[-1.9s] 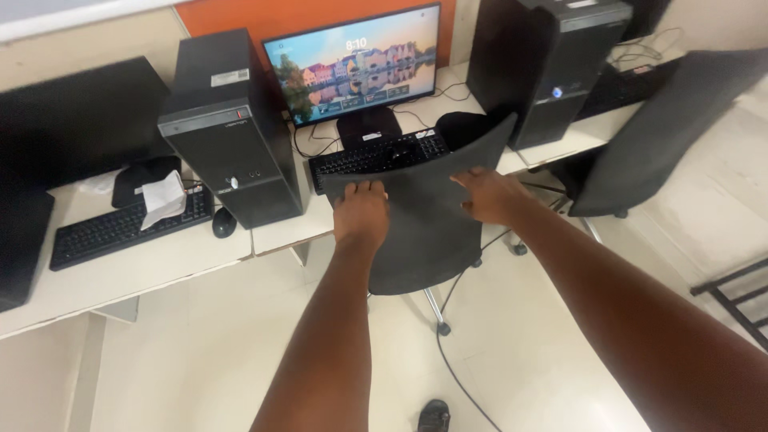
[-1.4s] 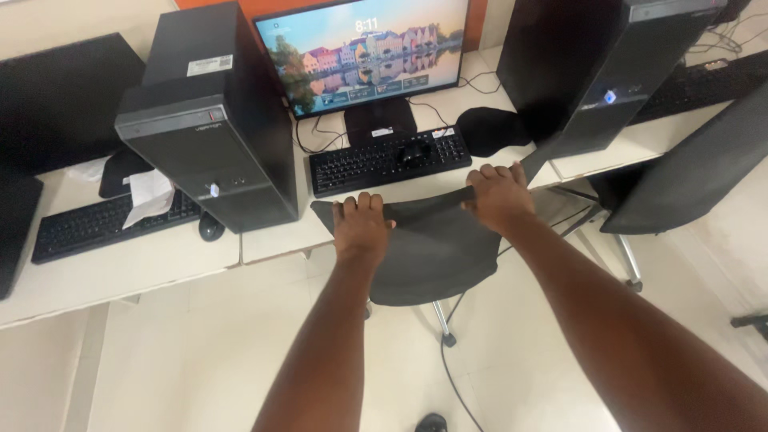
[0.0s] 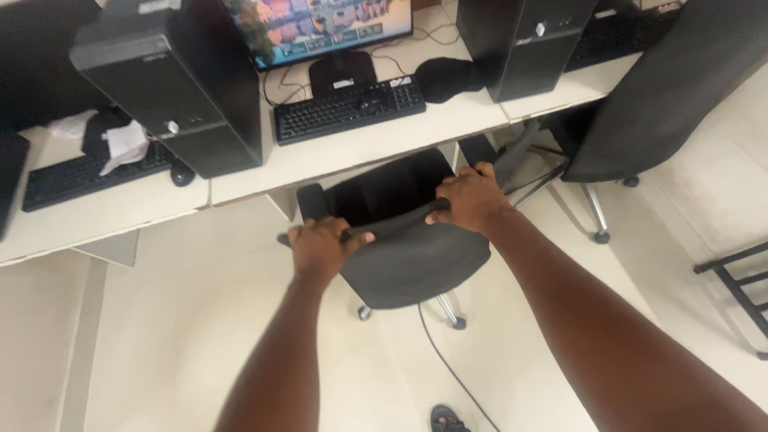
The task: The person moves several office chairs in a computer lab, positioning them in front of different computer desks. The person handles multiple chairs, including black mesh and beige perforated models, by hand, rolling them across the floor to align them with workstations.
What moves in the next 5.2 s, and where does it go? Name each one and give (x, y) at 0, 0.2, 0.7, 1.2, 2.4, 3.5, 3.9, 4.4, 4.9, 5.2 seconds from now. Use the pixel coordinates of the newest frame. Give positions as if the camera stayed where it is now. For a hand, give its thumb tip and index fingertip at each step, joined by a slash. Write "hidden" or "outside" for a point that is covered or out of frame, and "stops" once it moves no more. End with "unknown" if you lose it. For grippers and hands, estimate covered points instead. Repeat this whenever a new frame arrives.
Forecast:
black high-back office chair: (410, 246) (405, 257) (391, 275) (394, 274) (371, 228) stops
black high-back office chair: (648, 108) (648, 108) (648, 108) (648, 108) (648, 108) (648, 108) (648, 107) (644, 131) (647, 141) (647, 152)
left hand: (373, 238)/(344, 230) (365, 261)/(336, 255) (334, 287)/(308, 274) (343, 290)/(320, 285) (673, 106)/(645, 110) (767, 1)/(746, 12) (745, 20)/outside (765, 30)/(721, 45) outside/(724, 55) outside/(727, 64)
right hand: (428, 226)/(442, 201) (426, 244)/(438, 221) (394, 277)/(410, 248) (405, 278)/(422, 248) (744, 149)/(749, 89) outside outside outside outside outside

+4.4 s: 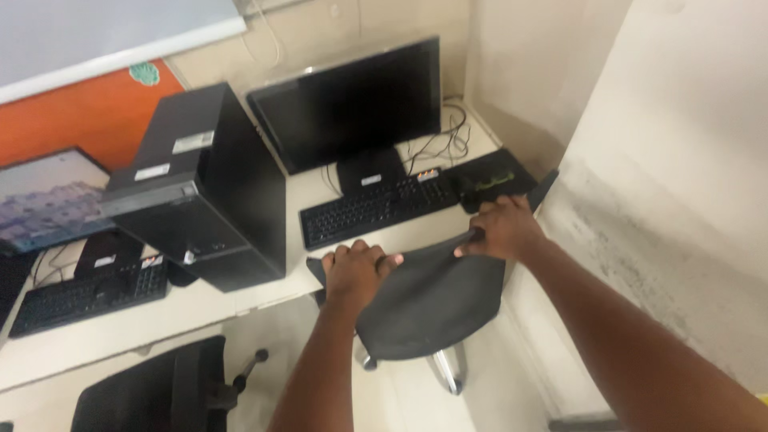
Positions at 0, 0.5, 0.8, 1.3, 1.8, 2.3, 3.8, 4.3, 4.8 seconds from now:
black high-back office chair: (426, 294) (422, 311) (418, 327) (414, 354) (418, 393) outside outside (456, 423) (480, 417)
left hand: (400, 259)/(381, 262) (382, 286)/(364, 284) (374, 307)/(356, 301) (368, 356)/(347, 351) (371, 424)/(346, 411) outside outside outside/(416, 422) (465, 431)/(440, 409)
right hand: (460, 258)/(476, 232) (446, 296)/(469, 262) (442, 317)/(471, 285) (444, 361)/(471, 327) (448, 422)/(476, 378) outside/(480, 427) outside/(510, 385) (520, 413)/(539, 363) (545, 406)/(559, 366)

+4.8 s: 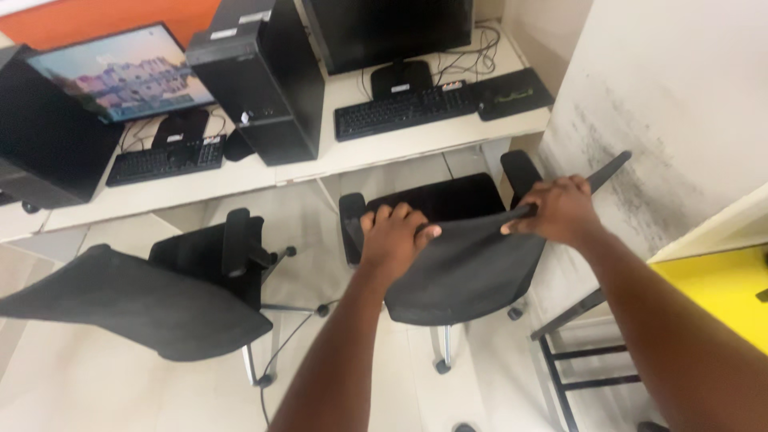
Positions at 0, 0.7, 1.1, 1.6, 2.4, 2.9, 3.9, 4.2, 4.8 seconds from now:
left hand: (438, 229)/(424, 224) (448, 215)/(424, 218) (446, 223)/(418, 222) (423, 237)/(400, 236) (420, 238)/(405, 240) (417, 239)/(411, 238) (405, 250)/(401, 226) (394, 288)/(396, 266) (449, 353)/(450, 326)
right hand: (507, 236)/(527, 215) (520, 226)/(533, 199) (517, 234)/(529, 206) (499, 247)/(512, 218) (497, 247)/(508, 219) (501, 244)/(504, 221) (519, 245)/(506, 196) (526, 286)/(506, 231) (576, 343)/(545, 279)

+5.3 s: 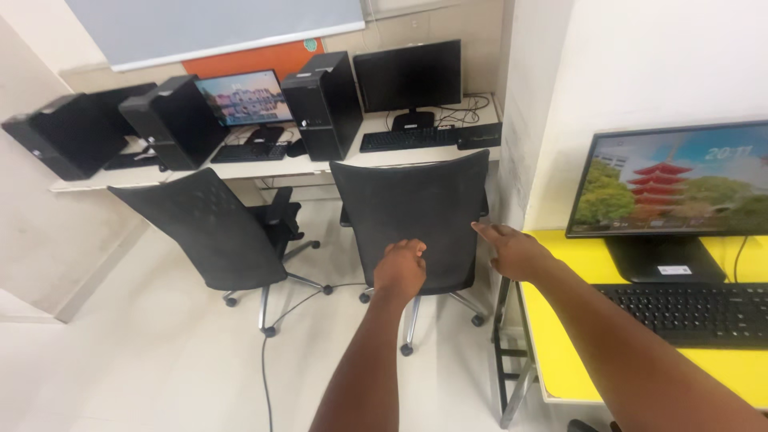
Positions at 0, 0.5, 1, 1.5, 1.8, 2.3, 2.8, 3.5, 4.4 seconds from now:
left hand: (418, 261)/(422, 248) (459, 318)/(462, 309) (585, 377)/(574, 376) outside outside outside outside outside outside
right hand: (495, 264)/(474, 221) (547, 337)/(519, 285) (696, 405)/(663, 350) outside outside outside outside outside outside

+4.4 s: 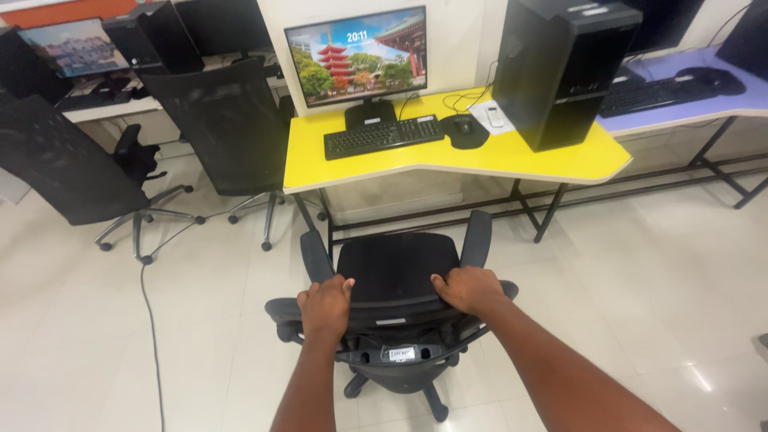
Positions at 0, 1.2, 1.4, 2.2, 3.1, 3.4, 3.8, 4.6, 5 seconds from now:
black mesh office chair with white label: (396, 306) (391, 304) (392, 304) (431, 250) (431, 250) (431, 250) (431, 250) hidden hidden
left hand: (351, 280)/(343, 293) (351, 274)/(349, 288) (350, 278)/(345, 290) (568, 231)/(553, 237) (740, 226)/(713, 230) outside outside outside outside
right hand: (435, 277)/(455, 296) (439, 264)/(456, 285) (442, 265)/(459, 288) (624, 246)/(631, 226) outside outside outside outside outside

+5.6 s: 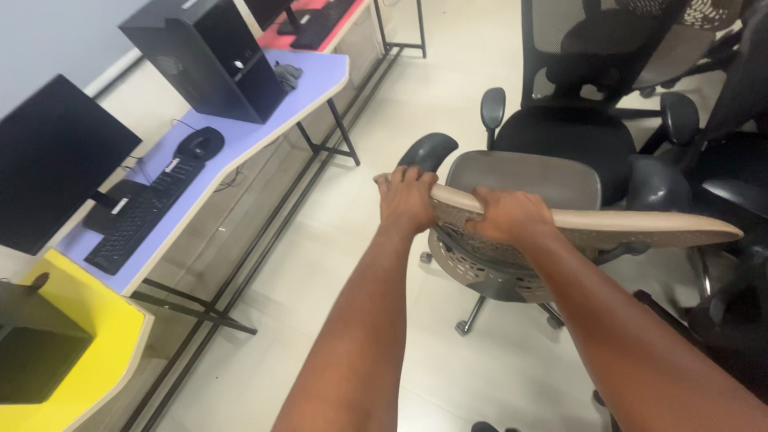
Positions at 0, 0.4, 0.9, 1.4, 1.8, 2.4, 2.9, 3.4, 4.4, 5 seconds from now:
beige perforated office chair: (516, 228) (513, 225) (515, 226) (516, 235) (520, 268) (511, 303) (496, 285) (483, 279) (453, 311) (421, 301)
left hand: (433, 216)/(436, 176) (442, 224)/(433, 199) (459, 233)/(451, 211) (454, 241)/(446, 221) (514, 314)/(475, 288) (494, 374)/(456, 337) (447, 324)/(426, 293) (433, 325)/(413, 295) (395, 382)/(372, 348) (368, 363)/(352, 339)
right hand: (469, 227)/(474, 193) (470, 232)/(483, 213) (496, 234)/(508, 221) (502, 238)/(504, 227) (543, 303)/(549, 286) (520, 359)/(535, 335) (475, 328)/(493, 302) (470, 317)/(473, 295) (525, 349)/(527, 323) (488, 314)/(492, 293)

